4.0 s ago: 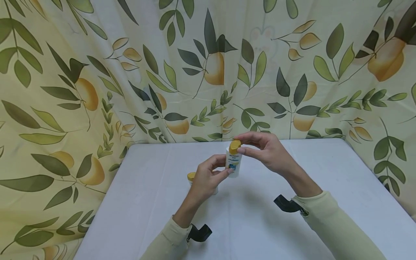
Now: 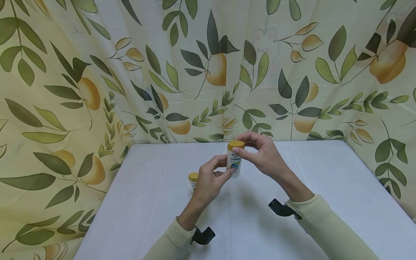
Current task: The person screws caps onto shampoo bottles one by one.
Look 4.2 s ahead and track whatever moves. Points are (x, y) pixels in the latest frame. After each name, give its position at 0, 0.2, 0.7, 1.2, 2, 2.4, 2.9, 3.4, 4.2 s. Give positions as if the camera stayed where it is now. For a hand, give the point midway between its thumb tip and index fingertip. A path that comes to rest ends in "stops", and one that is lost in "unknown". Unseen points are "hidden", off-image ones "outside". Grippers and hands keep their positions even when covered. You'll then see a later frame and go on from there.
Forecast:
small white shampoo bottle: (235, 163) (235, 164) (235, 165) (236, 166) (235, 167) (234, 167) (235, 170) (235, 172) (233, 179)
yellow bottle cap: (236, 146) (237, 147) (236, 148) (237, 150) (236, 152) (236, 154) (235, 158) (235, 160) (234, 168)
left hand: (241, 164) (241, 165) (241, 165) (242, 166) (241, 167) (241, 165) (243, 162) (243, 164) (241, 173)
right hand: (242, 146) (243, 148) (243, 149) (244, 150) (242, 151) (241, 154) (241, 159) (241, 161) (240, 169)

